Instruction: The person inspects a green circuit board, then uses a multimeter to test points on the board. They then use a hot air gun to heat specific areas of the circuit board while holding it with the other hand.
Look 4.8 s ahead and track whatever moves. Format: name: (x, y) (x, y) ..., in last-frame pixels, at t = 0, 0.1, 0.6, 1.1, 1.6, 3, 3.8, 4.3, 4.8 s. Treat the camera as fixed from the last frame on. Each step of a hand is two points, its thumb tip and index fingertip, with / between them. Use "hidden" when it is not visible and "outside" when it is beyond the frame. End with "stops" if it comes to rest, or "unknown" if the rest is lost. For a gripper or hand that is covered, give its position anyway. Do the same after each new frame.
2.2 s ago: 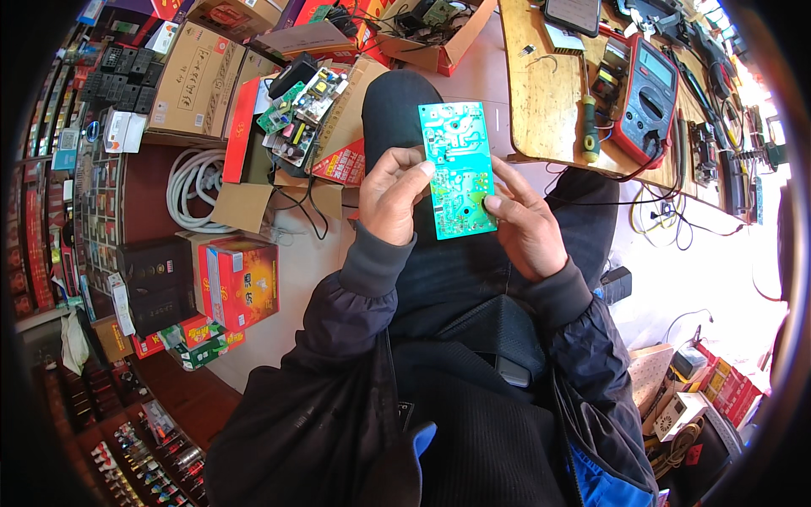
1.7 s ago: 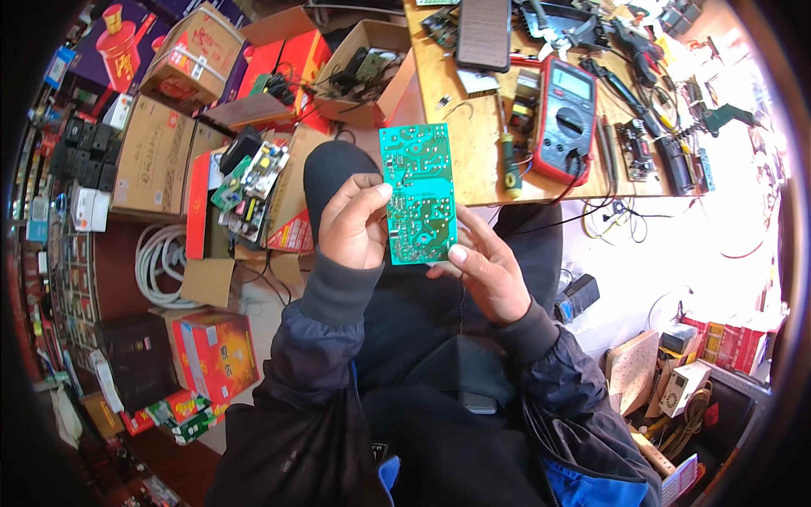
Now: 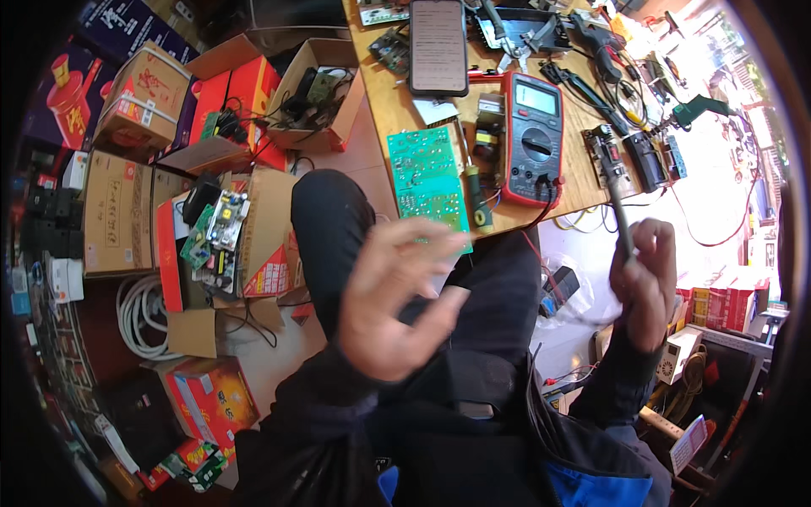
grey multimeter probe with red tip and lead: (621, 222) (614, 262) (469, 337) (510, 220) (489, 215) (486, 216) (486, 211) stops
grey multimeter probe with black tip and lead: (618, 218) (611, 259) (419, 334) (325, 205) (335, 198) (341, 196) (339, 210) stops
left hand: (412, 277)/(419, 242) (462, 300)/(488, 254) (417, 289)/(424, 254) (354, 190)/(374, 173) (379, 180)/(389, 171) (383, 181)/(390, 170) (384, 193)/(391, 181) stops
right hand: (624, 253)/(630, 233) (620, 284)/(625, 258) (511, 357)/(455, 308) (525, 235)/(510, 208) (489, 216)/(484, 204) (478, 219)/(473, 210) (482, 213)/(476, 203) (480, 207)/(474, 200) (478, 207)/(473, 204)

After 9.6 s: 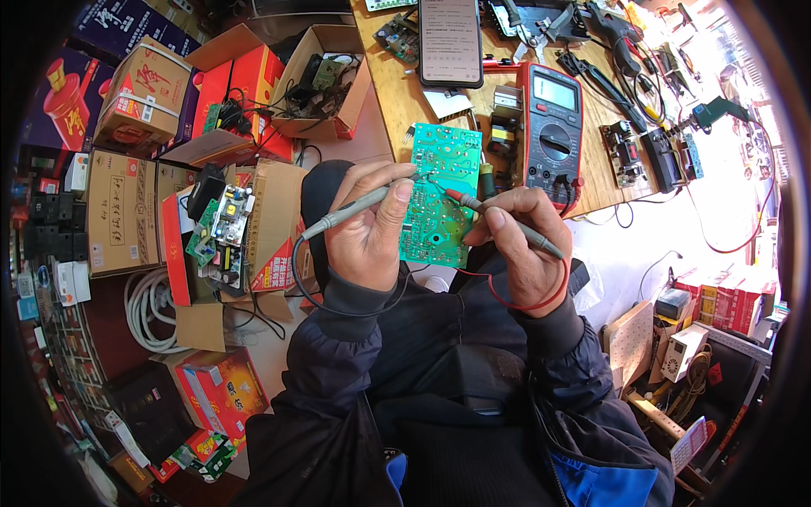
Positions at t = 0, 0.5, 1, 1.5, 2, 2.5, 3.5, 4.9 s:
grey multimeter probe with red tip and lead: (504, 221) (507, 219) (509, 214) (509, 213) (509, 208) (506, 207) (506, 207) (303, 261)
grey multimeter probe with black tip and lead: (359, 206) (360, 205) (359, 206) (358, 206) (355, 213) (357, 216) (357, 215) (276, 270)
right hand: (496, 213)/(491, 212) (492, 220)/(497, 204) (493, 208)/(494, 205) (491, 206)/(495, 201) (493, 201)/(494, 194) (490, 205)/(492, 193) (492, 202)/(490, 196) (462, 330)/(449, 316)

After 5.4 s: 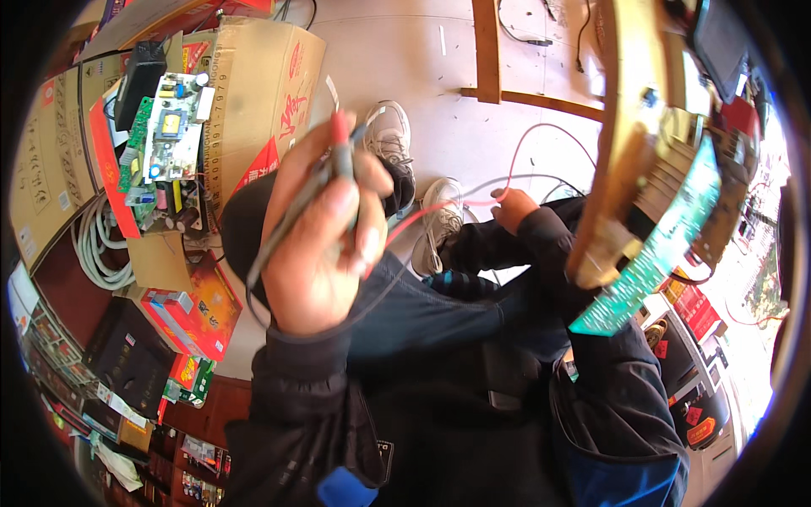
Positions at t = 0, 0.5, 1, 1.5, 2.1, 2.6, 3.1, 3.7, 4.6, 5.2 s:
grey multimeter probe with red tip and lead: (345, 177) (338, 223) (336, 199) (340, 179) (362, 326) (618, 368) (659, 305) (660, 299) (664, 270) (668, 255)
grey multimeter probe with black tip and lead: (298, 209) (309, 231) (315, 205) (311, 210) (323, 347) (585, 396) (643, 327) (646, 316) (657, 263) (663, 249)
left hand: (338, 183)/(347, 119) (331, 242)/(333, 167) (333, 224)/(332, 154) (324, 199)/(330, 113) (346, 341)/(351, 260) (614, 382)/(639, 339) (649, 317)/(682, 286) (654, 312)/(683, 277) (665, 260)/(671, 245) (670, 252)/(672, 231)
right hand: (495, 208)/(494, 194) (463, 134)/(471, 127) (458, 122)/(461, 122) (460, 149)/(467, 150) (578, 265)/(576, 255) (701, 233)/(710, 221) (650, 319)/(650, 296) (677, 290)/(667, 282) (671, 273)/(673, 251) (676, 258)/(675, 238)

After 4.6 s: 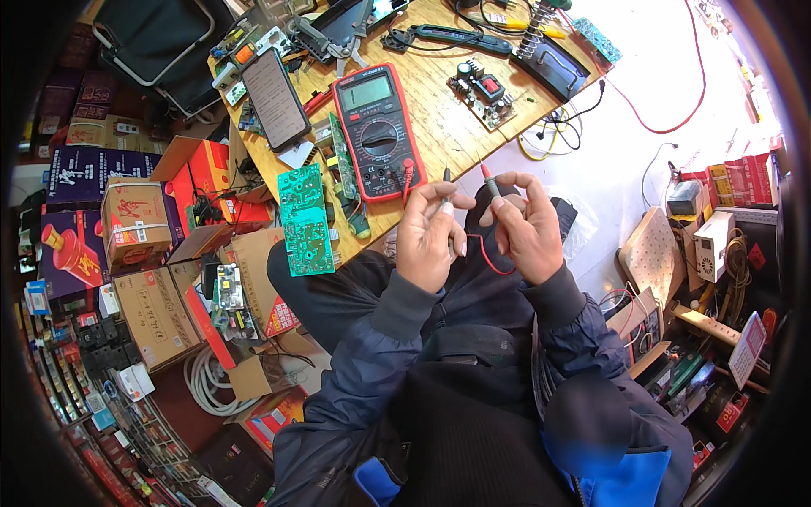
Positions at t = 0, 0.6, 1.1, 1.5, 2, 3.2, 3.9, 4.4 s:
grey multimeter probe with red tip and lead: (498, 205) (492, 192) stops
grey multimeter probe with black tip and lead: (447, 213) (454, 198) stops
right hand: (499, 201)/(498, 184) (497, 186)/(491, 174) (495, 187)/(488, 175) (490, 187)/(483, 179) (490, 186)/(482, 177) (491, 189)/(483, 176) stops

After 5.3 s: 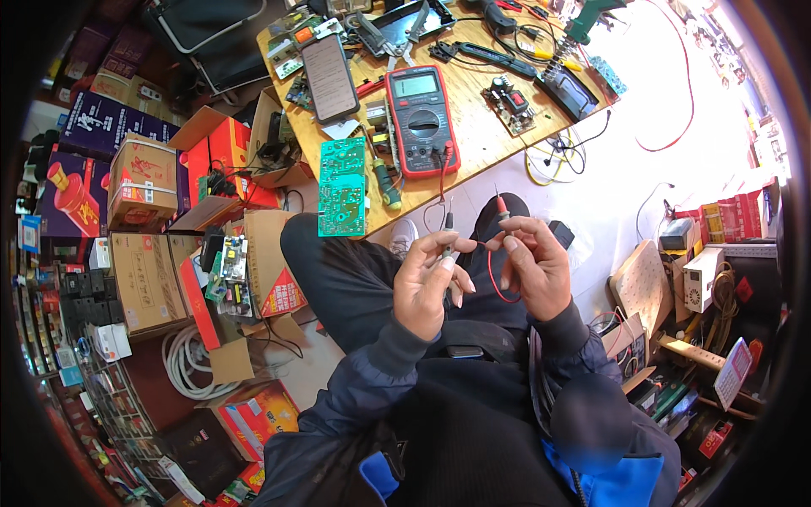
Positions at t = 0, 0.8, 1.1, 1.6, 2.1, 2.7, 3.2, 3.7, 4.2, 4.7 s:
grey multimeter probe with red tip and lead: (508, 231) (476, 262) (467, 255) (417, 221) (391, 192) stops
grey multimeter probe with black tip and lead: (447, 253) (396, 279) (320, 292) (282, 259) (307, 229) stops
left hand: (446, 259)/(454, 237) (385, 283)/(397, 243) (314, 287)/(313, 244) (294, 250)/(298, 225) (320, 218)/(320, 198) stops
right hand: (513, 241)/(504, 226) (489, 263)/(466, 238) (450, 258)/(442, 226) (399, 219)/(392, 196) (373, 194)/(372, 180) stops

